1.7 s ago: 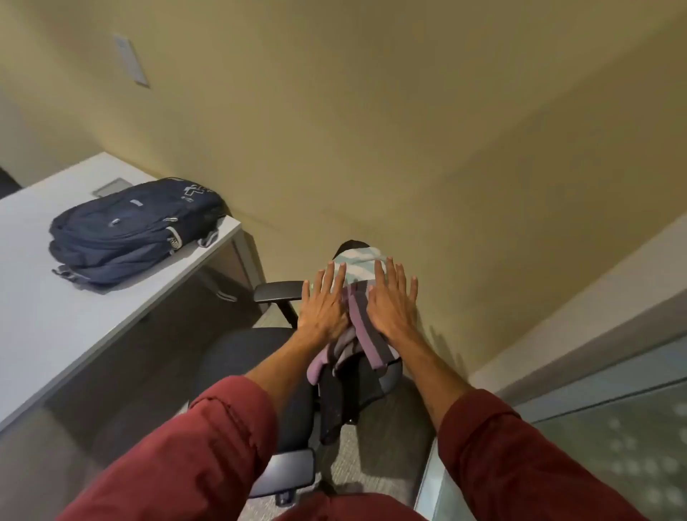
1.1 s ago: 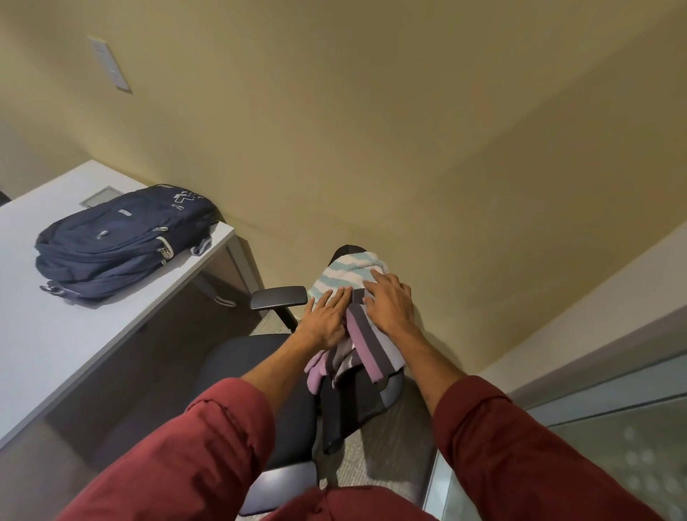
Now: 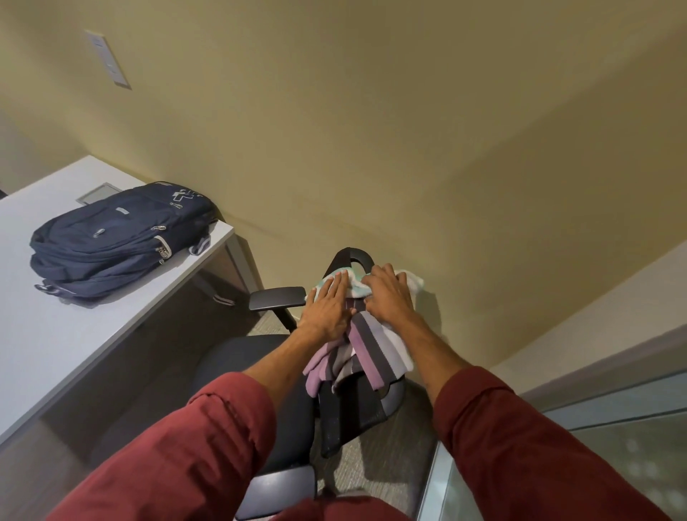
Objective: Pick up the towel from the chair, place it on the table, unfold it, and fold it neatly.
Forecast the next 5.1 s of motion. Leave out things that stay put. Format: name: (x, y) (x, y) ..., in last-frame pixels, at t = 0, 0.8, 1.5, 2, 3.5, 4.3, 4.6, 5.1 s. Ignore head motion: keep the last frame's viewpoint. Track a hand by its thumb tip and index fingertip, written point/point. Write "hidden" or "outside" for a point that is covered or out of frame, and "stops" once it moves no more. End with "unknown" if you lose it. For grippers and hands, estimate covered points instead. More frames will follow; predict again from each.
green and white striped towel: (357, 284) (331, 275) (130, 272) outside outside outside outside outside
purple cloth with gray stripes: (359, 350) (356, 343) (191, 324) (45, 428) outside outside outside outside
left hand: (355, 307)/(344, 273) (332, 288)/(321, 291) (133, 309)/(119, 281) outside outside outside outside outside
right hand: (371, 299)/(362, 285) (345, 271)/(334, 266) (144, 273)/(120, 256) outside outside outside outside outside

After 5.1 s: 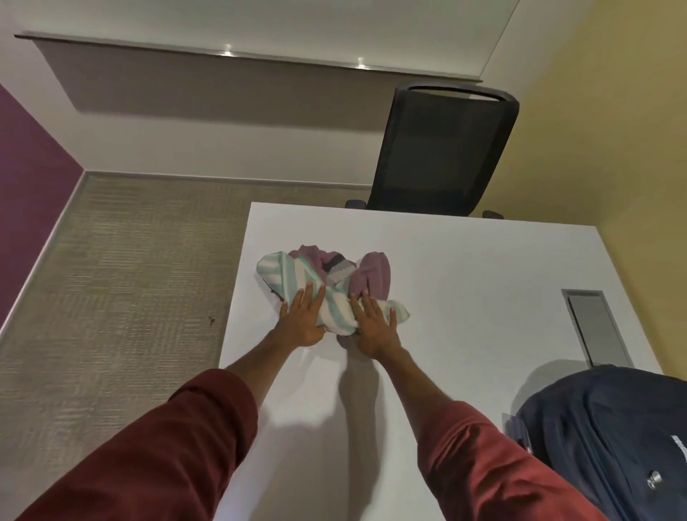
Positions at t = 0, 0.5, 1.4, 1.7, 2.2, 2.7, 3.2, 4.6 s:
green and white striped towel: (327, 301) (333, 304) (330, 310) (333, 321) (352, 403) (389, 511) (394, 483) (390, 395)
left hand: (327, 327)/(323, 287) (327, 338)/(329, 296) (330, 332)/(342, 302) (332, 349)/(325, 320) (341, 396)/(347, 376) (375, 470)/(366, 461) (324, 445)/(332, 431) (261, 369)/(269, 359)
right hand: (342, 330)/(353, 295) (368, 332)/(374, 299) (350, 322)/(353, 329) (357, 338)/(360, 349) (367, 411)/(366, 419) (400, 473)/(400, 474) (458, 454)/(448, 456) (513, 349)/(511, 348)

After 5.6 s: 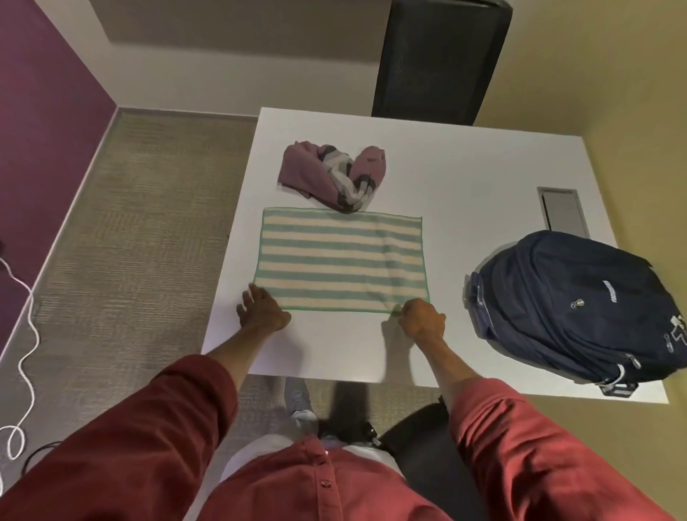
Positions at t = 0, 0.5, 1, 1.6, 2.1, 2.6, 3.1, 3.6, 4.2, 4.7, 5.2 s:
green and white striped towel: (341, 261) (341, 260) (336, 273) (335, 285) (337, 284) (337, 283) (335, 282) (336, 274) (335, 262) (340, 254) (343, 254)
left hand: (283, 316)/(257, 289) (301, 303)/(290, 280) (294, 328)/(277, 301) (282, 345)/(279, 316) (268, 342)/(278, 325) (282, 334)/(285, 318) (274, 332)/(281, 319) (263, 308)/(265, 296) (259, 270)/(263, 257) (259, 246)/(266, 237) (267, 241)/(269, 231)
right hand: (405, 317)/(405, 316) (367, 300)/(376, 277) (367, 334)/(381, 303) (362, 346)/(362, 314) (349, 342)/(346, 320) (348, 336)/(348, 323) (359, 337)/(360, 320) (397, 330)/(392, 318) (418, 286)/(413, 274) (425, 255)/(420, 246) (423, 252)/(420, 243)

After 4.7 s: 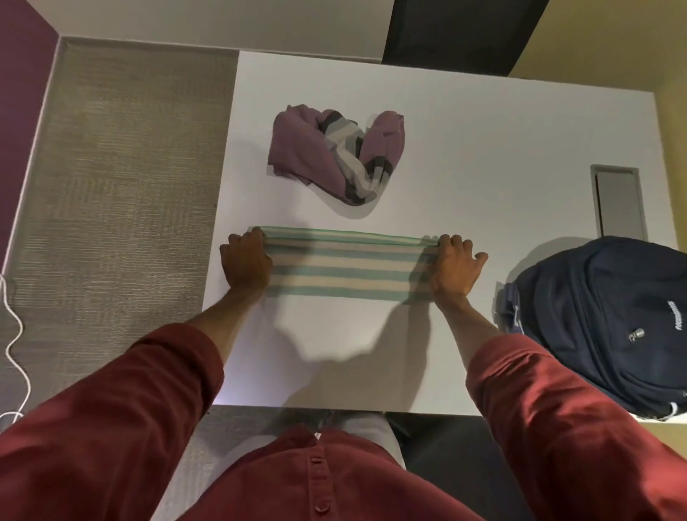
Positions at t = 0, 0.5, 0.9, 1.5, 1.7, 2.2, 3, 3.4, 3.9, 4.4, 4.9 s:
green and white striped towel: (350, 265) (352, 260) (347, 259) (347, 262) (349, 260) (350, 263) (348, 263) (347, 265) (330, 266) (315, 268) (308, 262)
left hand: (249, 257)/(257, 244) (259, 246)/(260, 232) (294, 255)/(283, 225) (288, 269)/(270, 241) (290, 265)/(269, 239) (314, 287)/(288, 250) (356, 310)/(349, 274) (346, 320)/(339, 284) (346, 289)/(340, 268) (323, 279)/(319, 278) (284, 264)/(281, 239)
right hand: (453, 266)/(447, 252) (448, 257)/(445, 244) (401, 255)/(408, 233) (411, 259)/(427, 236) (414, 258)/(431, 236) (401, 276)/(419, 252) (439, 299)/(454, 300) (429, 289)/(440, 295) (405, 274)/(411, 277) (324, 300)/(324, 298) (312, 309)/(310, 290)

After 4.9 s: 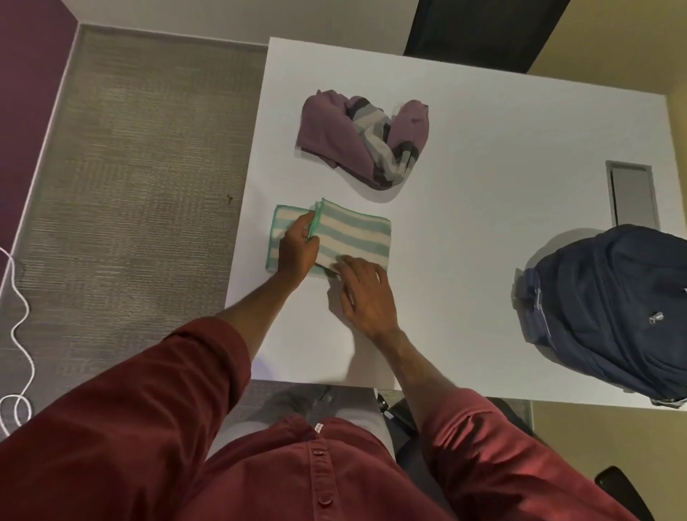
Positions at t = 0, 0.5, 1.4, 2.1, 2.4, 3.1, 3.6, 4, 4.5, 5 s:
green and white striped towel: (338, 238) (319, 243) (319, 241) (361, 244) (371, 247) (372, 248) (371, 249) (368, 247) (361, 244) (344, 243)
left hand: (313, 242)/(310, 217) (265, 246)/(266, 229) (301, 253)/(297, 222) (338, 261)/(337, 231) (338, 268)/(331, 234) (359, 294)/(375, 263) (357, 294)/(367, 259) (354, 268)/(358, 237) (368, 276)/(366, 241) (323, 264)/(315, 236)
right hand: (343, 282)/(340, 265) (344, 291)/(348, 255) (327, 252)/(342, 225) (368, 256)/(388, 226) (389, 261)/(410, 234) (411, 270)/(419, 276) (401, 262)/(409, 262) (395, 251)/(400, 246) (377, 261)/(377, 244) (346, 262)/(355, 241)

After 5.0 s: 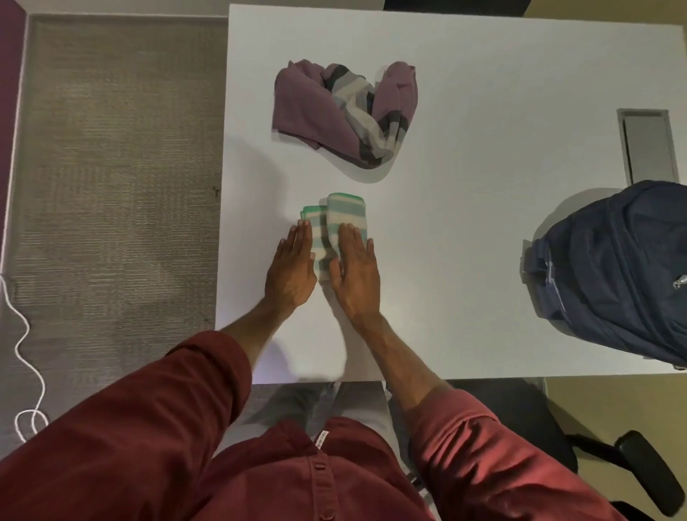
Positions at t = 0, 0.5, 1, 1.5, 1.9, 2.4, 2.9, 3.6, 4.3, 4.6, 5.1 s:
green and white striped towel: (335, 233) (333, 236) (329, 235) (330, 235) (333, 232) (355, 231) (358, 230) (402, 212) (478, 159) (500, 148) (507, 145)
left hand: (315, 257)/(303, 228) (302, 268)/(295, 219) (327, 242)/(331, 202) (332, 241)/(337, 211) (329, 232)/(333, 208) (339, 257)/(331, 226) (343, 242)/(337, 211) (392, 230)/(381, 195) (470, 173)/(458, 142) (491, 162)/(479, 130) (498, 166)/(488, 130)
right hand: (338, 254)/(346, 229) (306, 264)/(323, 236) (326, 260)/(345, 235) (315, 261)/(343, 237) (317, 263)/(344, 233) (366, 260)/(366, 219) (361, 242)/(375, 216) (411, 222)/(420, 195) (484, 172)/(496, 147) (506, 159)/(519, 133) (516, 156)/(527, 130)

